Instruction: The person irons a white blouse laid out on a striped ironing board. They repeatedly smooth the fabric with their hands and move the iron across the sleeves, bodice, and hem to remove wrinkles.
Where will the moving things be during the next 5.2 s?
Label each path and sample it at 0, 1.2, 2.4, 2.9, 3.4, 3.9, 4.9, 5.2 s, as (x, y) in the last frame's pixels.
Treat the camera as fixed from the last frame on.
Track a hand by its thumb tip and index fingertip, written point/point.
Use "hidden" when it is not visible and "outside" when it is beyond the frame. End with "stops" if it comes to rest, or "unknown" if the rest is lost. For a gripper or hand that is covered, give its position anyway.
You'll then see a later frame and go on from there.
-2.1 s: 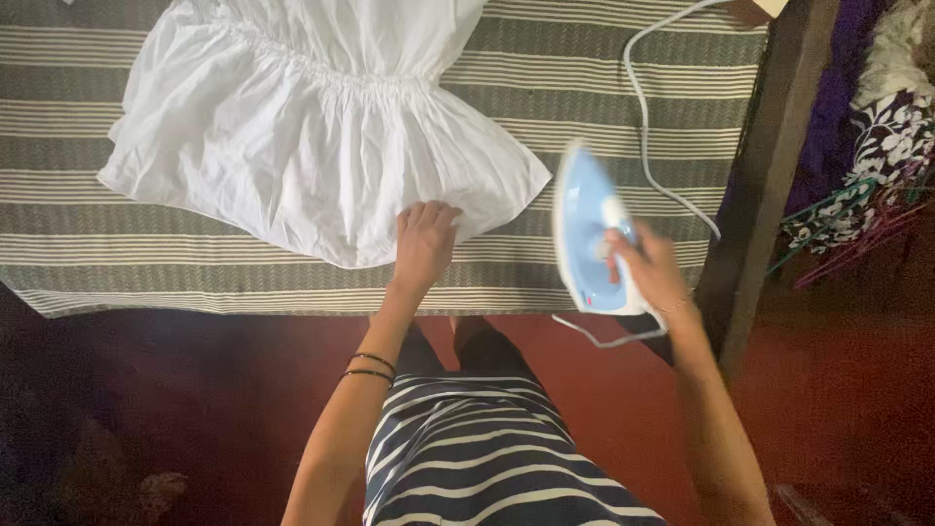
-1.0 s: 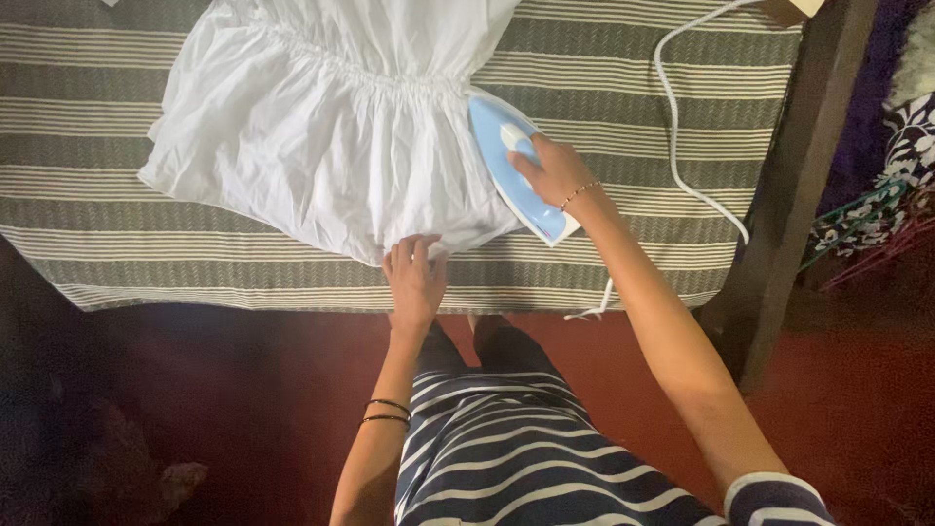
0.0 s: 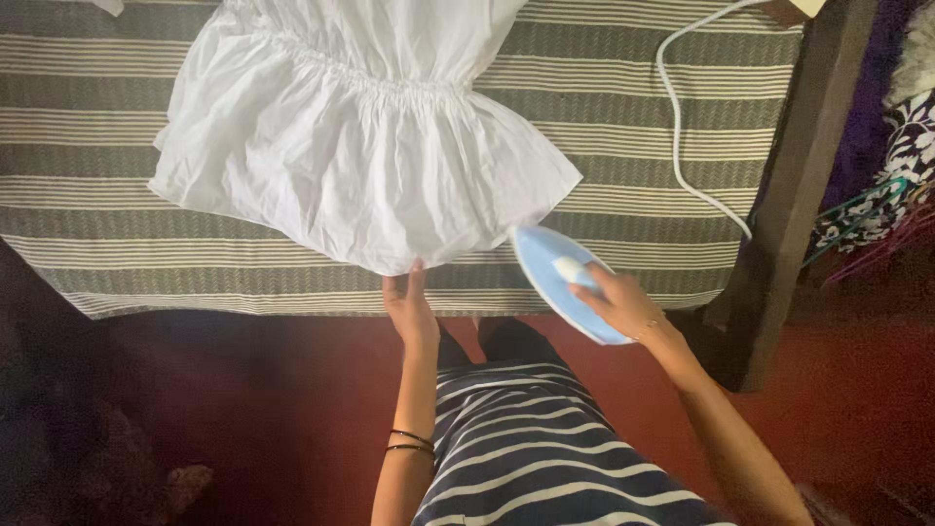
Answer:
light blue and white iron: (571, 283) (618, 243) (500, 186) (527, 199) (546, 259) (578, 249) (573, 233) (534, 249)
left hand: (415, 264)/(403, 250) (501, 261)/(506, 241) (395, 265)/(385, 247) (390, 246)/(382, 242) (405, 259)/(386, 249) (447, 270)/(435, 267) (419, 262)/(392, 244) (372, 242)/(374, 250)
right hand: (572, 288)/(577, 274) (626, 244)/(632, 242) (495, 183)/(516, 175) (526, 191)/(546, 188) (548, 253)/(562, 250) (580, 249)/(590, 251) (564, 248)/(570, 229) (522, 274)/(514, 248)

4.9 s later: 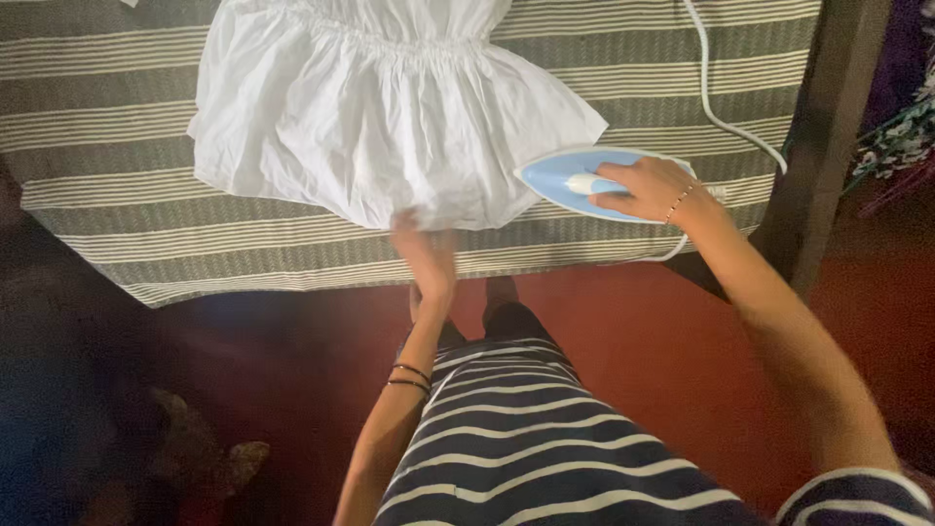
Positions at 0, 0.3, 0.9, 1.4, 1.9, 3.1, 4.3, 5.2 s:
light blue and white iron: (602, 184) (564, 204) (545, 207) (560, 204) (557, 215) (507, 186) (619, 255) (502, 184)
white blouse: (387, 73) (388, 73) (387, 75) (386, 70) (379, 65) (379, 65) (379, 65) (374, 46)
left hand: (449, 229)/(421, 213) (401, 214)/(403, 222) (384, 238)/(383, 238) (391, 238)/(385, 242) (391, 233)/(376, 231) (429, 242)/(412, 210) (543, 189)/(549, 146) (350, 218)/(322, 223)
right hand: (594, 200)/(599, 181) (553, 230)/(542, 205) (533, 237)/(524, 209) (548, 231)/(546, 208) (541, 229)/(544, 203) (503, 183)/(513, 178) (647, 259)/(639, 252) (498, 177)/(511, 174)

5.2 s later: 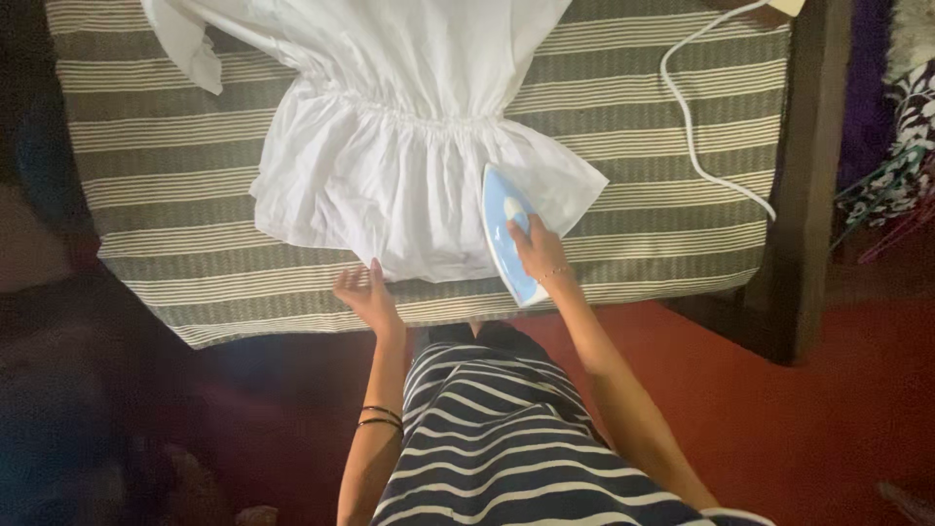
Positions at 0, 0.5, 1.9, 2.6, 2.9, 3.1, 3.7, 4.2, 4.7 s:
light blue and white iron: (514, 234) (526, 251) (470, 216) (570, 339) (543, 314) (500, 280) (482, 255) (468, 229) (513, 305)
white blouse: (406, 120) (407, 128) (411, 126) (411, 127) (411, 127) (411, 127) (417, 133) (420, 135) (416, 129)
left hand: (377, 265)/(351, 271) (388, 275)/(381, 267) (361, 274)/(348, 276) (503, 239)/(489, 197) (489, 234)/(479, 196) (413, 246)/(395, 218) (334, 239)/(340, 237) (302, 259)/(320, 240) (403, 216)/(421, 206)
right hand: (511, 227)/(522, 225) (523, 242)/(541, 234) (465, 207)/(484, 206) (581, 337)/(581, 344) (555, 312)/(555, 310) (503, 277)/(512, 275) (478, 244)/(497, 240) (466, 217)/(478, 220) (529, 294)/(525, 301)

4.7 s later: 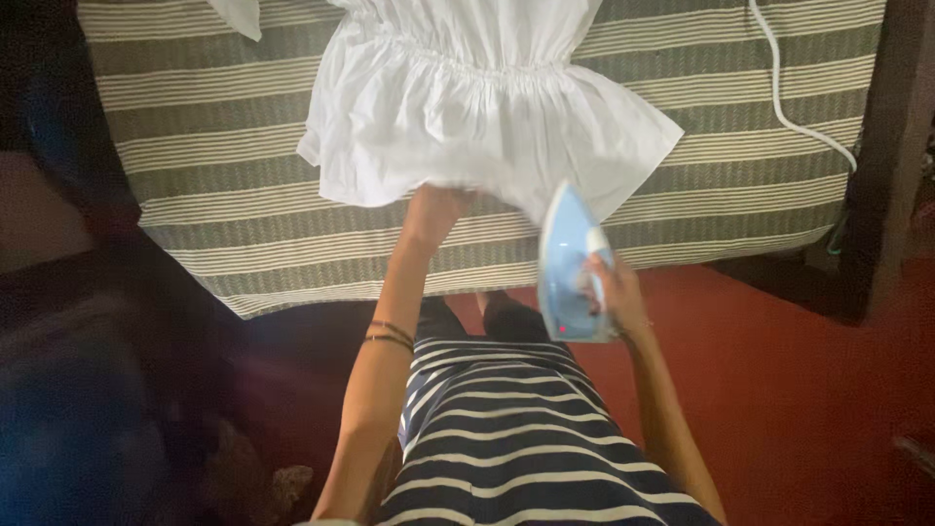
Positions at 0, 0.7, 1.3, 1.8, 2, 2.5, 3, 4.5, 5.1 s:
light blue and white iron: (574, 269) (658, 261) (639, 253) (626, 251) (633, 245) (607, 242) (517, 225) (535, 248) (551, 250)
left hand: (455, 177)/(473, 165) (464, 194)/(450, 195) (393, 173)/(388, 152) (427, 226)/(435, 215) (502, 227)/(521, 207) (455, 234)/(446, 222) (427, 211)/(427, 205) (424, 234)/(418, 231) (420, 238)/(411, 236)
right hand: (593, 257)/(586, 264) (691, 260)/(672, 265) (665, 252)/(650, 256) (645, 247)/(635, 254) (655, 246)/(642, 250) (623, 239)/(617, 245) (515, 220)/(528, 221) (533, 244)/(550, 243) (550, 240)/(566, 236)

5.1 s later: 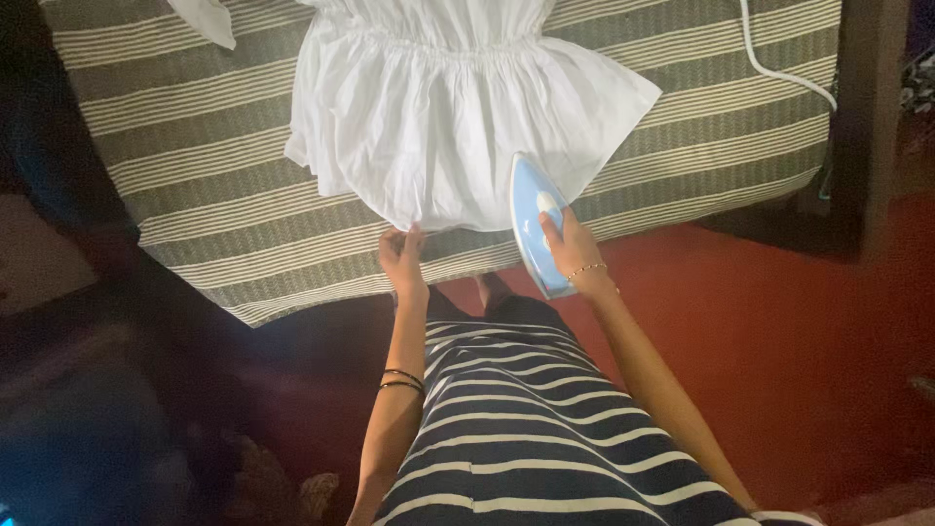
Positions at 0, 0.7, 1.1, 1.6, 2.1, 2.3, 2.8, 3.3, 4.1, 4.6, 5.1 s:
light blue and white iron: (544, 225) (644, 243) (562, 216) (482, 198) (461, 202) (456, 186) (442, 198) (432, 204) (410, 185) (431, 217) (754, 110)
white blouse: (443, 67) (446, 66) (446, 66) (448, 67) (442, 58) (447, 59) (443, 57) (429, 58) stops
left hand: (414, 228)/(405, 228) (542, 230)/(540, 186) (426, 210)/(394, 193) (351, 199)/(363, 192) (308, 184)/(335, 163) (283, 186)/(282, 174) (301, 163)/(264, 153) (195, 164)/(189, 152) (318, 225)/(302, 210) (326, 225)/(315, 210) (496, 235)/(498, 219)
right hand: (542, 214)/(558, 210) (668, 234)/(658, 243) (574, 205)/(573, 208) (481, 191)/(500, 186) (462, 195)/(479, 188) (457, 184)/(473, 182) (444, 199)/(462, 198) (431, 202)/(452, 194) (410, 175)/(431, 180) (444, 207)/(449, 219) (700, 158)/(729, 139)

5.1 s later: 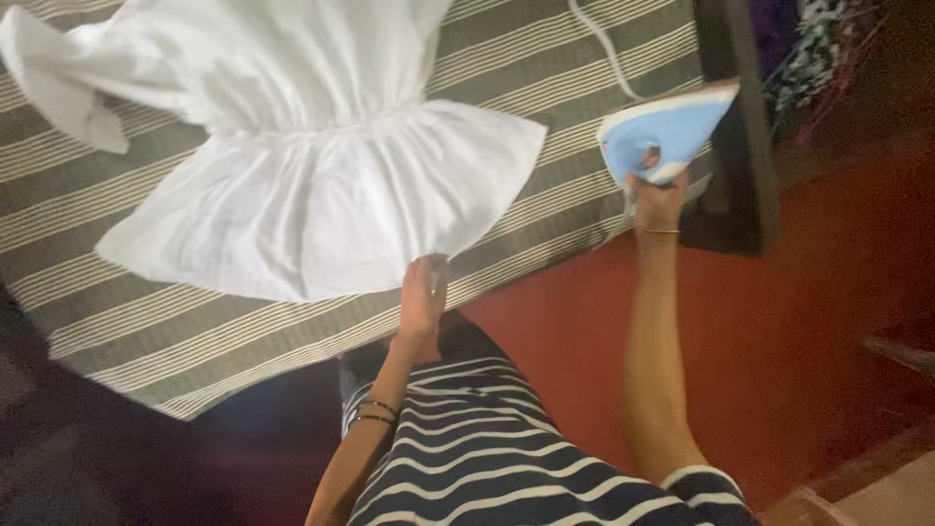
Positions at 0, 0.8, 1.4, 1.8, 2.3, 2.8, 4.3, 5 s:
light blue and white iron: (660, 134) (692, 161) stops
white blouse: (318, 131) (318, 131) (359, 50) (375, 67) (369, 100) (356, 102) (389, 135) (388, 142)
left hand: (441, 274)/(440, 259) (290, 203)/(267, 184) (286, 120)/(257, 109) (265, 203)/(217, 206) (247, 240)/(253, 232) (267, 239)/(260, 223) (289, 295)/(281, 300) (318, 301)/(262, 297)
right hand: (626, 181)/(649, 161) (570, 201)/(585, 183) (588, 21)/outside (503, 158)/(512, 164) (554, 189)/(572, 181) (554, 70)/(545, 62) (497, 239)/(504, 235) (543, 220)/(552, 214)

